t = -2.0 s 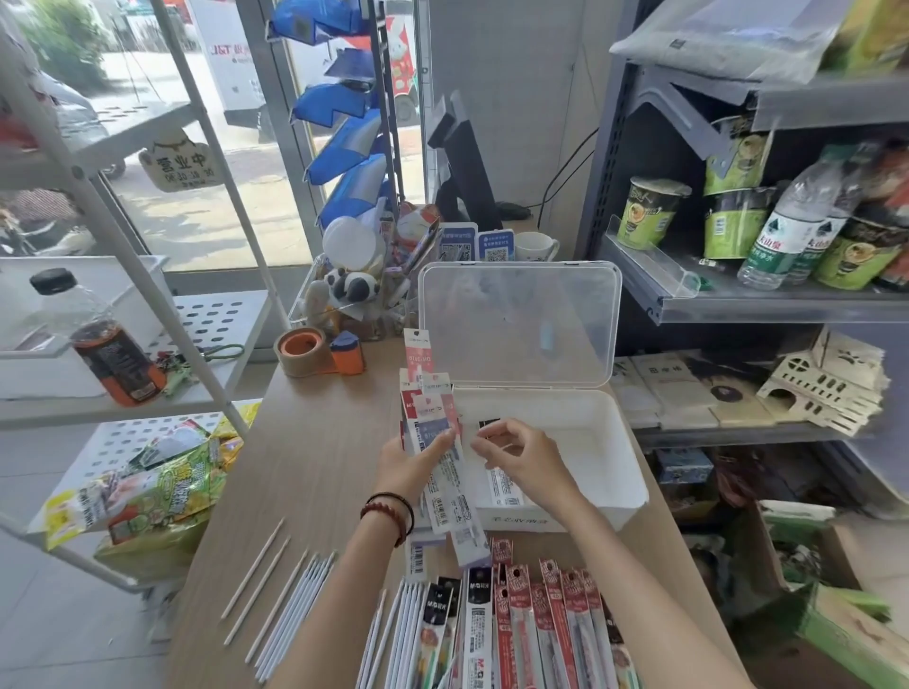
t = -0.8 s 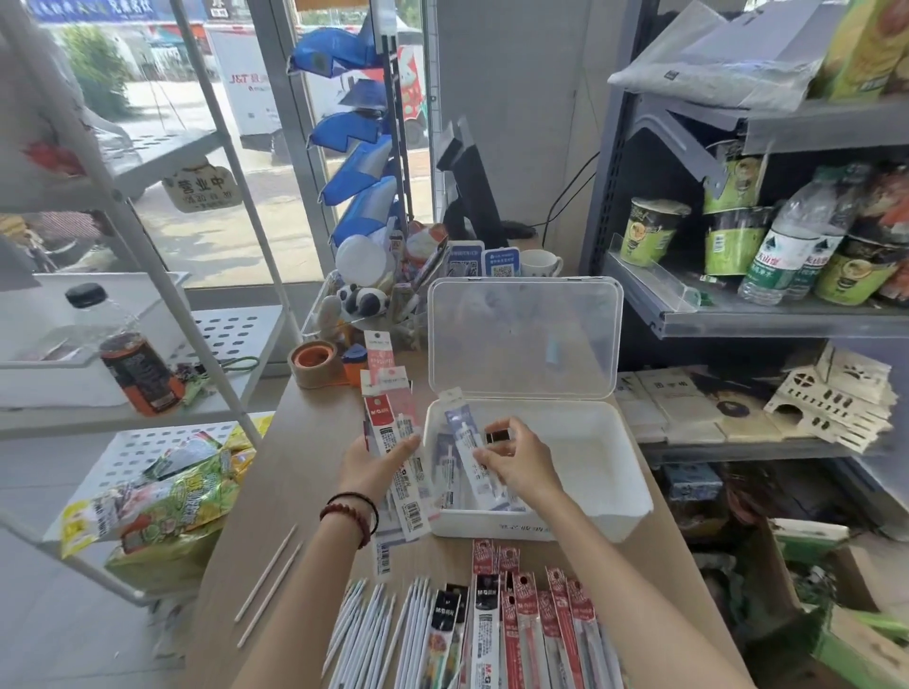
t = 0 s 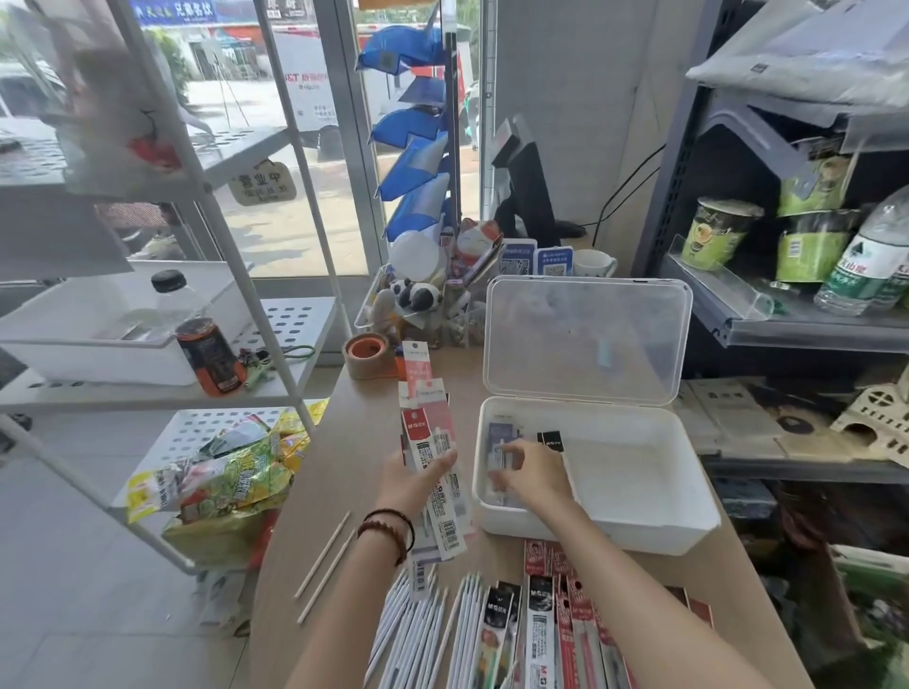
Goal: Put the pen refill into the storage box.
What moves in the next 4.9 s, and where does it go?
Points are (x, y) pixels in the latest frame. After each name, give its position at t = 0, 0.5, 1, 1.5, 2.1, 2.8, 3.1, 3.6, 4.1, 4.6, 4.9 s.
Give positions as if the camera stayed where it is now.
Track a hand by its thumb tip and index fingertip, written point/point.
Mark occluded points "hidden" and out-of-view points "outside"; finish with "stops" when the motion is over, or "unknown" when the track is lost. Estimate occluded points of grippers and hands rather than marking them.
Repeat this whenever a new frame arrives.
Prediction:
bunch of assorted pen refill packs: (430, 457) (449, 459) (444, 466) (434, 480) (434, 476) (501, 463) (511, 462) (503, 471) (503, 474) (490, 484) (474, 483)
pink refill pack: (443, 438) (461, 444) (504, 442) (495, 454) (498, 455) hidden hidden hidden hidden hidden hidden
black-topped refill pack: hidden hidden hidden (452, 449) (454, 447) (529, 458) (533, 457) (573, 459) (557, 474) (557, 465) (556, 460)
pink refill pack: (419, 368) (445, 370) (451, 401) (433, 405) (436, 398) (528, 393) (551, 388) (539, 398) (531, 403) (531, 409) (512, 409)
red-topped white refill pack: (432, 480) (449, 480) (444, 483) (436, 493) (435, 493) (499, 480) (510, 473) (503, 481) (502, 488) (494, 492) (471, 487)
left hand: (456, 452)/(449, 456) (471, 447)/(463, 455) (470, 459)/(462, 458) (455, 461)/(458, 464) (455, 460)/(454, 462) (521, 452)/(520, 461) (535, 444)/(526, 456) (527, 459)/(529, 468) (526, 460)/(522, 466) (519, 466)/(514, 472) (490, 454)/(496, 465)
right hand: (488, 471)/(500, 447) (467, 466)/(473, 441) (514, 446)/(518, 432) (505, 474)/(499, 445) (489, 488)/(496, 447) (529, 449)/(534, 450) (535, 443)/(542, 436) (570, 461)/(574, 439) (561, 487)/(565, 463) (508, 438)/(519, 425) (498, 436)/(512, 425)

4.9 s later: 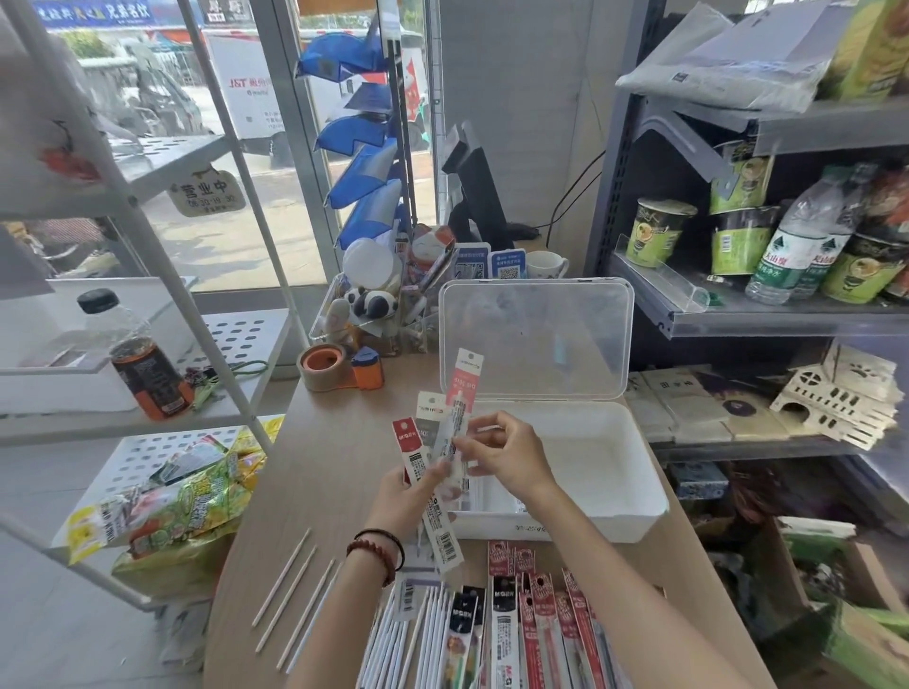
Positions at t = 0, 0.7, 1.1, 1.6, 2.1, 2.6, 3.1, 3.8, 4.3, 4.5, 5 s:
bunch of assorted pen refill packs: (432, 490) (397, 501) (393, 499) (430, 474) (479, 484) (466, 483) (442, 486) (441, 497) (414, 501) (404, 502) (397, 511)
pink refill pack: (454, 415) (459, 463) (457, 464) (468, 442) (468, 442) (468, 442) (468, 442) (468, 442) (468, 442) hidden hidden
red-topped white refill pack: (428, 494) (393, 506) (390, 505) (429, 471) (517, 457) (525, 465) (521, 468) (515, 444) stops
blue-grey refill pack: hidden (396, 458) (387, 456) (426, 429) (478, 459) (465, 458) (441, 457) (440, 444) (472, 444) (462, 460) (463, 462)
purple refill pack: hidden hidden hidden hidden hidden hidden hidden hidden (406, 492) (388, 493) (377, 503)
red-topped white refill pack: hidden hidden hidden hidden (459, 465) (444, 468) (420, 469) (412, 465) (390, 479) (378, 481) (368, 490)
left hand: (446, 459)/(454, 470) (411, 474)/(417, 484) (409, 471)/(411, 479) (446, 434)/(447, 437) (494, 457)/(500, 468) (478, 458)/(488, 468) (455, 461)/(465, 469) (451, 444)/(456, 468) (417, 463)/(429, 481) (404, 464)/(417, 479) (392, 471)/(405, 484)
right hand: (454, 440)/(468, 428) (467, 472)/(464, 436) (452, 490)/(457, 454) (431, 487)/(443, 444) (507, 459)/(526, 439) (522, 476)/(531, 464) (512, 469)/(524, 458) (434, 467)/(459, 439) (460, 456)/(476, 438) (455, 472)/(464, 443) (448, 477)/(459, 452)

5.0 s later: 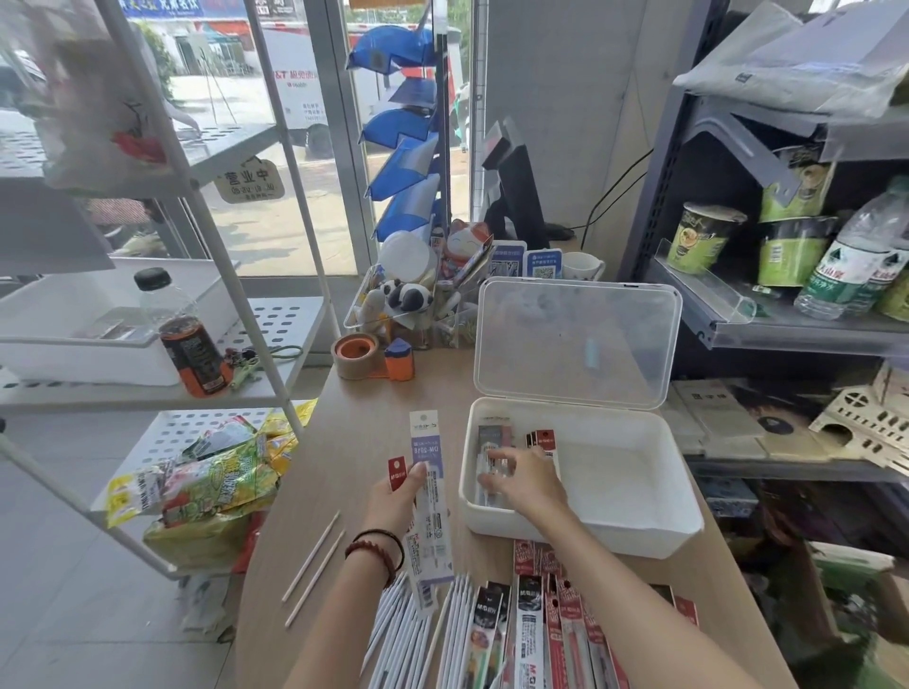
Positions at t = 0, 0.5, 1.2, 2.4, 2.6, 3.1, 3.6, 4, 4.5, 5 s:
bunch of assorted pen refill packs: (428, 501) (451, 481) hidden hidden hidden hidden hidden hidden hidden hidden
blue-grey refill pack: (493, 459) (496, 488) hidden hidden hidden hidden hidden hidden hidden hidden
purple refill pack: (430, 490) (463, 463) (492, 448) (517, 472) stops
red-topped white refill pack: (401, 479) (430, 451) (409, 512) (490, 455) (514, 458) (523, 475) (549, 463) (550, 476) stops
left hand: (424, 462)/(437, 476) (452, 431)/(469, 450) (429, 457)/(423, 457) (490, 397)/(490, 401) (512, 401)/(509, 406) (525, 404)/(519, 401) (492, 457)/(492, 452) (478, 462)/(480, 461) (480, 543)/(479, 541) outside/(489, 667)
right hand: (477, 472)/(488, 449) (460, 452)/(473, 426) (492, 458)/(504, 439) (496, 447)/(508, 418) (511, 462)/(524, 437) (512, 465)/(530, 443) (543, 455)/(559, 442) (547, 468)/(572, 448) (564, 551)/(570, 523) (619, 674)/(627, 642)

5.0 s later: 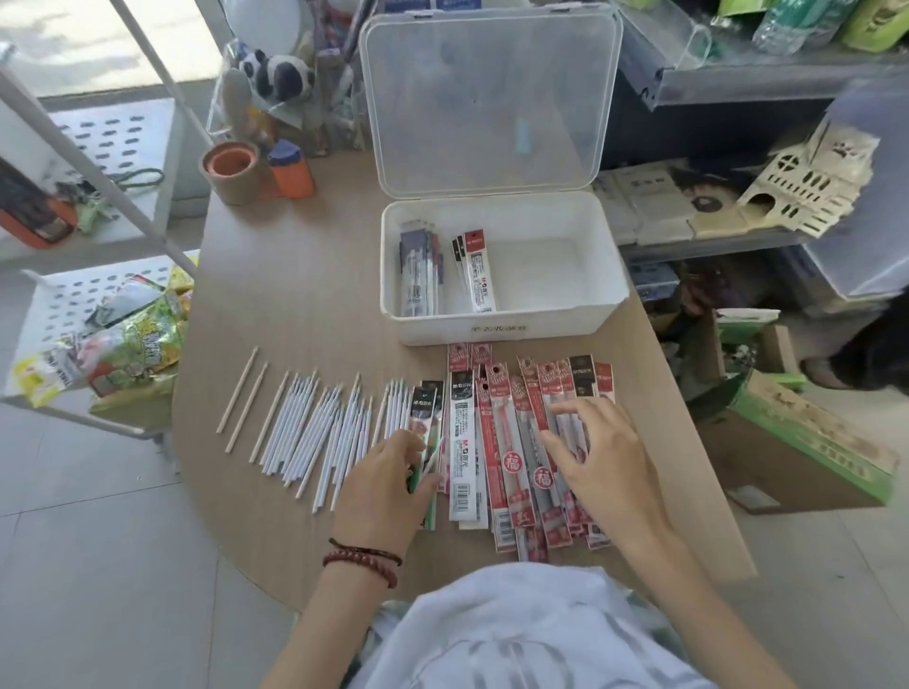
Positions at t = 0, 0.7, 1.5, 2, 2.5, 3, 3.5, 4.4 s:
bunch of red and black refill packs: (473, 443) (473, 443) (482, 432) (493, 432) (482, 428) (452, 419) (441, 377) (406, 277)
red refill pack: hidden hidden hidden hidden hidden (494, 410) (494, 354) (517, 227)
red refill pack: hidden hidden hidden hidden hidden hidden (440, 337) (415, 258)
black-topped green refill pack: hidden hidden hidden hidden hidden (465, 378) (454, 323) (423, 226)
left hand: (442, 465)/(426, 447) (416, 439)/(415, 426) (497, 453)/(460, 404) (521, 442)/(452, 381) (505, 449)/(473, 415) (478, 432)/(467, 405) (480, 388)/(456, 367) (441, 275)/(412, 261)
right hand: (540, 430)/(548, 405) (536, 450)/(539, 425) (534, 442)/(557, 401) (528, 438)/(546, 396) (527, 440)/(544, 398) (478, 417)/(483, 393) (489, 383)/(486, 390) (493, 249)/(497, 257)

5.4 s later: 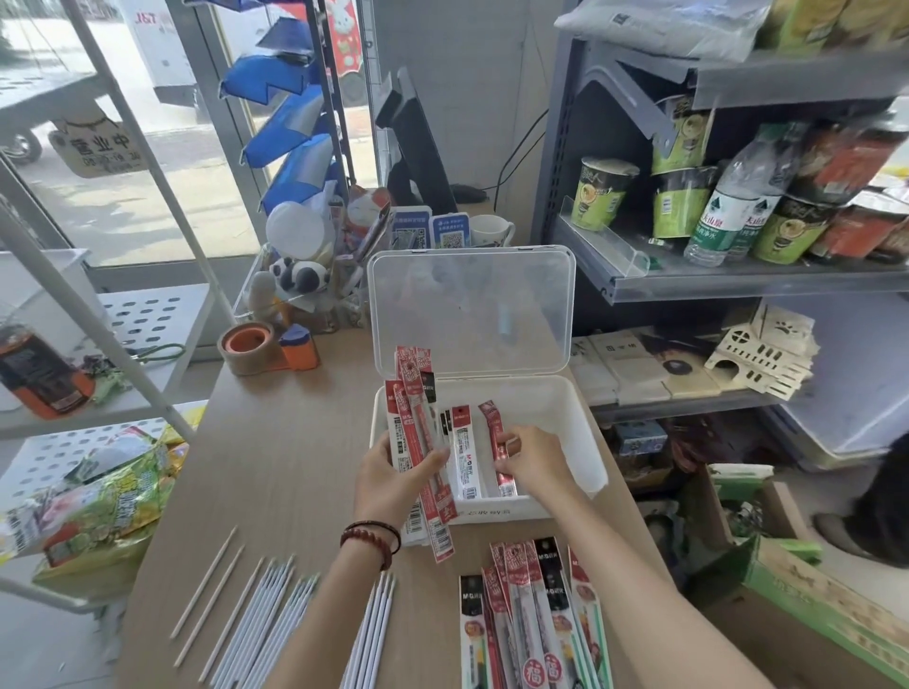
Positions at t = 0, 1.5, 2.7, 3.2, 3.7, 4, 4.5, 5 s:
red refill pack: (426, 430) (407, 430) (526, 395) (498, 430) (496, 442) (494, 449) (482, 449) (483, 459)
red refill pack: (419, 466) (398, 455) (410, 479) (411, 483) (412, 470) (421, 466) (424, 455) (402, 467)
black-topped green refill pack: (432, 405) (408, 405) (441, 421) (441, 423) (441, 420) (441, 419) (437, 415) (426, 412)
right hand: (495, 464)/(498, 439) (447, 480)/(465, 444) (515, 430)/(512, 433) (503, 437)/(503, 444) (501, 465)/(492, 443) (496, 476)/(492, 438) (484, 480)/(483, 440) (460, 433)/(468, 417)

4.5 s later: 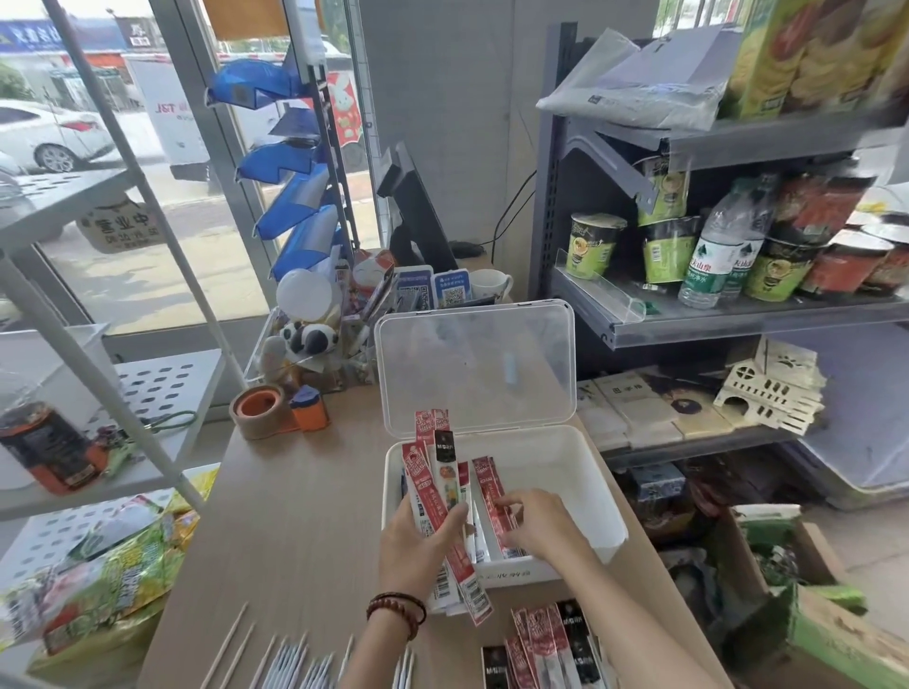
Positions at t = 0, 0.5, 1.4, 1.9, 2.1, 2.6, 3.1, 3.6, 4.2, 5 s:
bunch of red and black refill packs: (440, 511) (431, 505) (435, 509) (433, 505) (431, 507) (431, 505) (413, 495) (398, 501) (397, 507) (389, 492)
red refill pack: (446, 531) (427, 544) (478, 475) (497, 503) (482, 493) stops
black-topped green refill pack: (449, 473) (439, 471) (452, 504) (447, 504) (447, 504) (446, 503) (434, 472) (458, 492) (457, 507) hidden
left hand: (467, 506)/(454, 498) (460, 496)/(447, 488) (463, 505)/(452, 498) (460, 504)/(451, 497) (460, 501)/(449, 493) (458, 495)/(444, 486) (434, 490)/(432, 482) (422, 493)/(415, 486) (421, 492)/(414, 490) (417, 475)/(409, 476)
right hand: (500, 538)/(496, 495) (473, 492)/(481, 473) (491, 491)/(505, 483) (514, 525)/(510, 518) (521, 528)/(508, 527) (465, 503)/(478, 512) (429, 506)/(458, 490) (457, 513)/(466, 494) (452, 541)/(464, 492) (393, 556)/(411, 484)

